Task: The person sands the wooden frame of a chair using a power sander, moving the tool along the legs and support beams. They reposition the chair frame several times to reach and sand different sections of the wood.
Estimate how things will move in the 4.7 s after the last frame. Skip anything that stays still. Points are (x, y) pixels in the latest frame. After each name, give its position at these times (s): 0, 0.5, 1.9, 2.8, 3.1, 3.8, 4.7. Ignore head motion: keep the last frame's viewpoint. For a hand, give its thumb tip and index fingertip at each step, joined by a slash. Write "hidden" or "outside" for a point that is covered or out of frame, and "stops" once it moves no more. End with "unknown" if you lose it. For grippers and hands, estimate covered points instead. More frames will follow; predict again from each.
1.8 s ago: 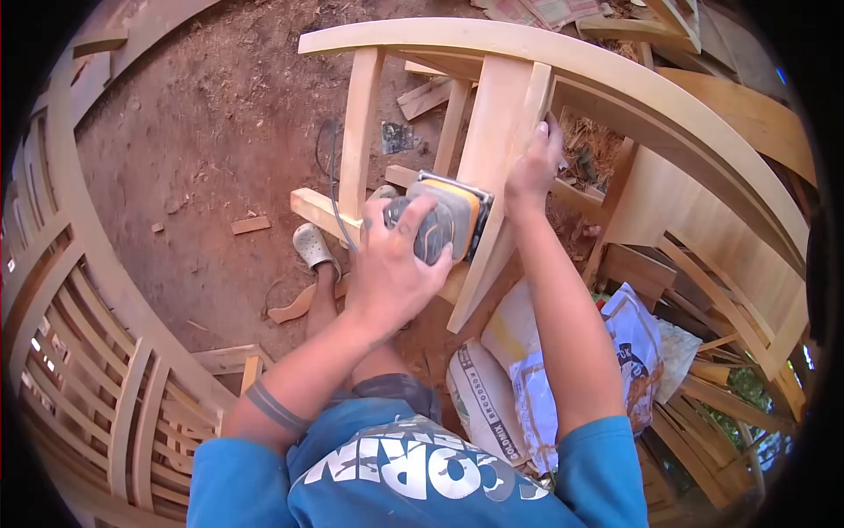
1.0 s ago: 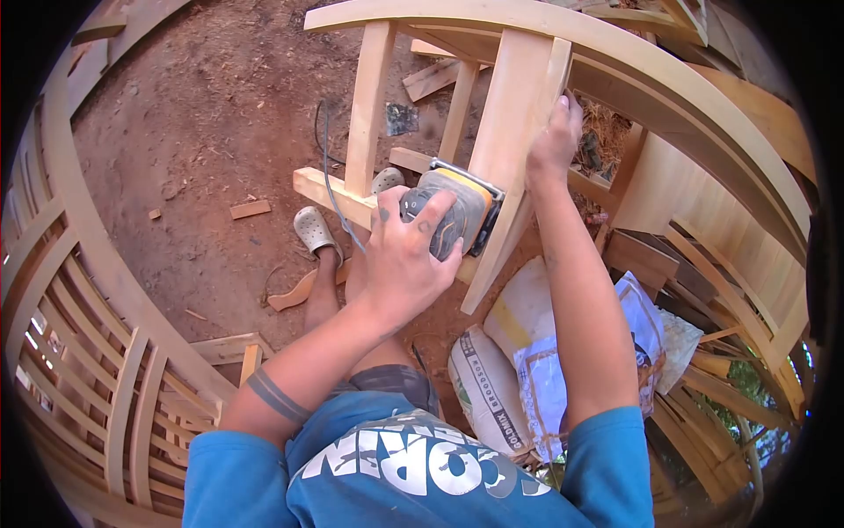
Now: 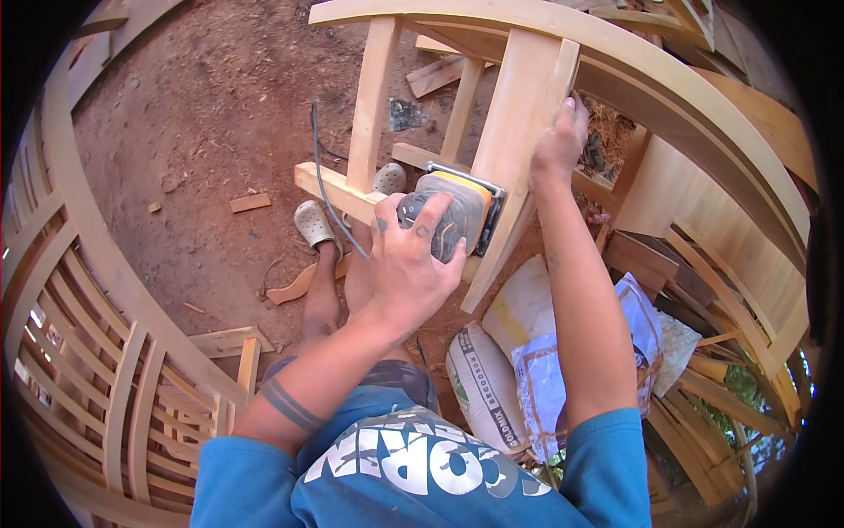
grey and orange power sander: (450, 215) (456, 212) (439, 216) (440, 202) (440, 236) (451, 227) (443, 220)
left hand: (455, 244)/(450, 194) (453, 235)/(447, 185) (447, 234)/(440, 186) (435, 216)/(433, 163) (447, 220)/(459, 164) (473, 219)/(445, 196) (470, 214)/(444, 188)
right hand: (569, 99)/(564, 90) (570, 99)/(567, 91) (545, 134)/(558, 118) (547, 131)/(558, 117) (543, 133)/(558, 120) (546, 137)/(561, 119) (549, 138)/(561, 124)

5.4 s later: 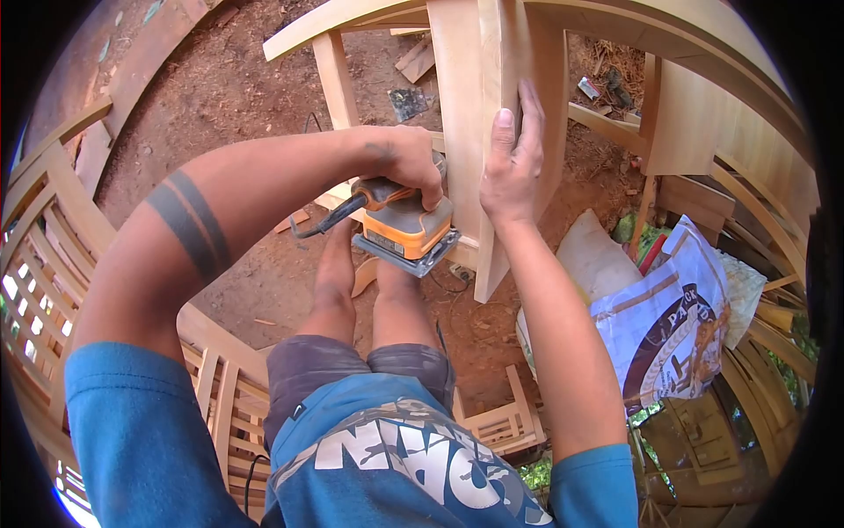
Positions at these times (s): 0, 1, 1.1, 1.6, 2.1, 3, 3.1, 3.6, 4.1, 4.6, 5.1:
grey and orange power sander: (409, 219) (422, 232) (427, 236) (427, 233) (423, 229) (423, 231) (424, 233) (360, 212) (382, 244) (409, 260) (413, 265)
light wooden chair frame: (475, 92) hidden hidden (474, 91) (475, 88) (470, 90) (471, 91) (473, 101) (477, 108) (477, 119) (477, 122)
left hand: (431, 208)/(405, 190) (450, 220)/(425, 198) (453, 220)/(428, 197) (454, 222)/(426, 195) (445, 216)/(436, 184) (449, 220)/(428, 197) (451, 222)/(431, 201) (354, 204)/(330, 168) (388, 272)/(355, 228) (424, 299)/(398, 259) (430, 301)/(412, 269)

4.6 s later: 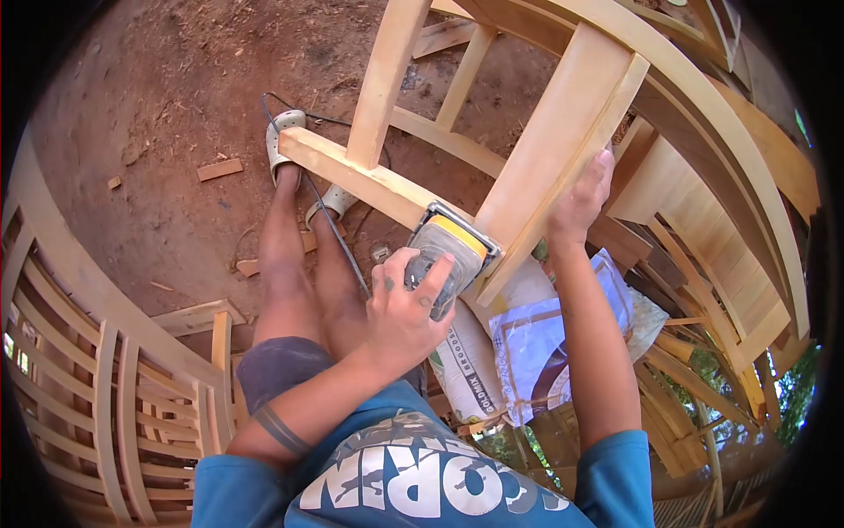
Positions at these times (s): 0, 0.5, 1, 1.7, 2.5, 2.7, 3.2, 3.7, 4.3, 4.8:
grey and orange power sander: (446, 256) (449, 262) (443, 264) (457, 265) (459, 265) (459, 264) (370, 207) (392, 222) (411, 234) (373, 221)
left hand: (443, 300)/(449, 255) (450, 303)/(465, 270) (444, 305)/(450, 268) (459, 304)/(467, 267) (460, 303)/(470, 267) (461, 305)/(468, 268) (372, 218)/(338, 178) (392, 244)/(368, 202) (410, 257)/(393, 218) (374, 235)/(343, 198)

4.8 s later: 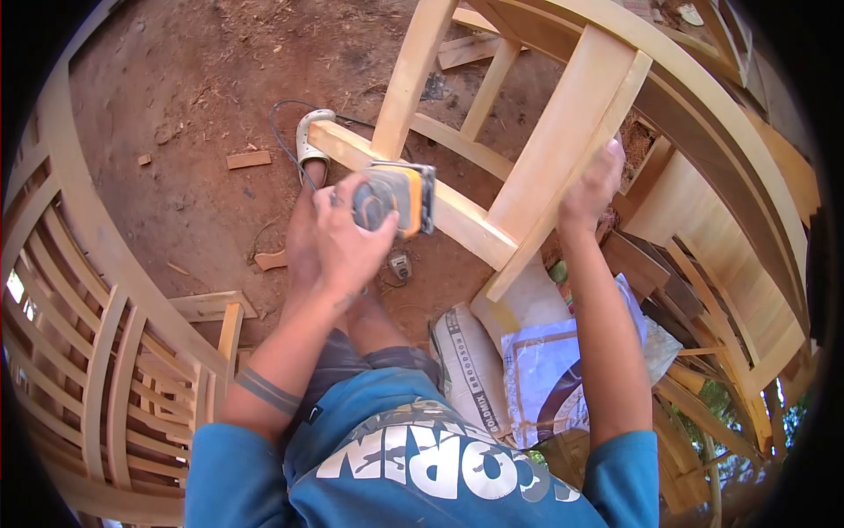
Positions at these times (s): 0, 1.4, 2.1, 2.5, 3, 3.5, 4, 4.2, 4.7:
grey and orange power sander: (390, 201) (407, 209) (317, 153) (288, 133) (286, 137) (300, 140) (283, 130) (295, 146) (298, 159)
left hand: (391, 215)/(364, 176) (409, 226)/(379, 186) (316, 161)/(292, 135) (287, 136)/(266, 116) (285, 139)/(265, 121) (298, 148)/(278, 123) (284, 135)/(265, 114) (294, 156)/(274, 132) (295, 171)/(276, 148)
right hand: (611, 138)/(604, 124) (613, 139)/(612, 128) (622, 155)/(605, 142) (622, 157)/(603, 149) (623, 154)/(600, 145) (623, 156)/(608, 148) stops

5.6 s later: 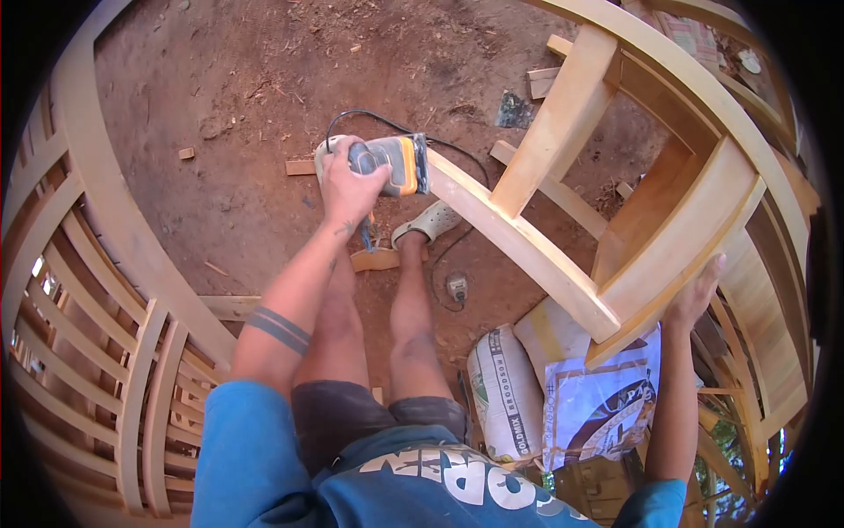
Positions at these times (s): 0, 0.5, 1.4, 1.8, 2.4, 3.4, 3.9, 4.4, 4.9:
grey and orange power sander: (388, 165) (396, 167) (592, 327) (569, 314) (395, 163) (599, 343) (461, 217) (393, 189) (522, 316)
left hand: (385, 167)/(360, 139) (392, 169)/(367, 138) (575, 358)/(599, 333) (559, 338)/(571, 308) (391, 168)/(367, 137) (580, 370)/(609, 338) (457, 233)/(435, 187) (389, 207)/(365, 172) (517, 348)/(501, 330)

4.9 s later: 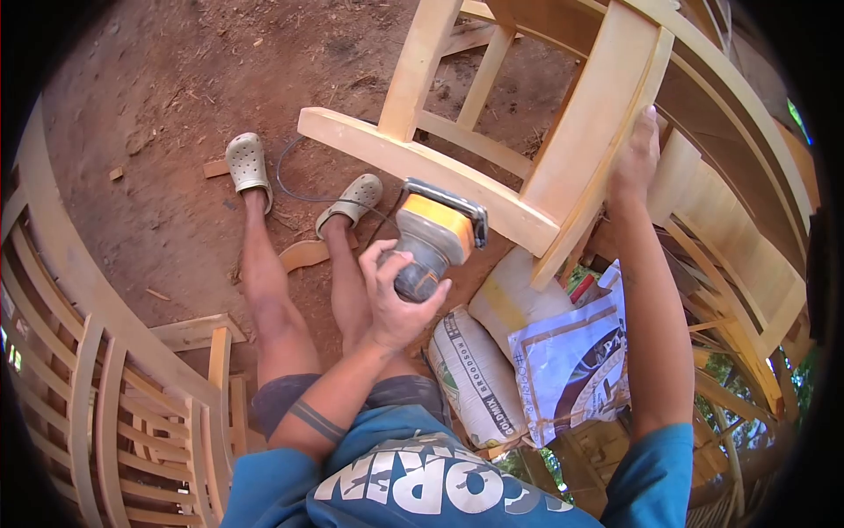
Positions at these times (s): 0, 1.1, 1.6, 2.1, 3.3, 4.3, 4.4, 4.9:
grey and orange power sander: (433, 238) (403, 222) (278, 146) (337, 116) (471, 165) (315, 118) (300, 114) (248, 98)
left hand: (441, 284)/(405, 253) (408, 261)/(380, 235) (274, 165)/(256, 127) (324, 104)/(339, 66) (461, 169)/(463, 113) (302, 120)/(307, 81) (289, 115)/(292, 78) (244, 97)/(248, 59)

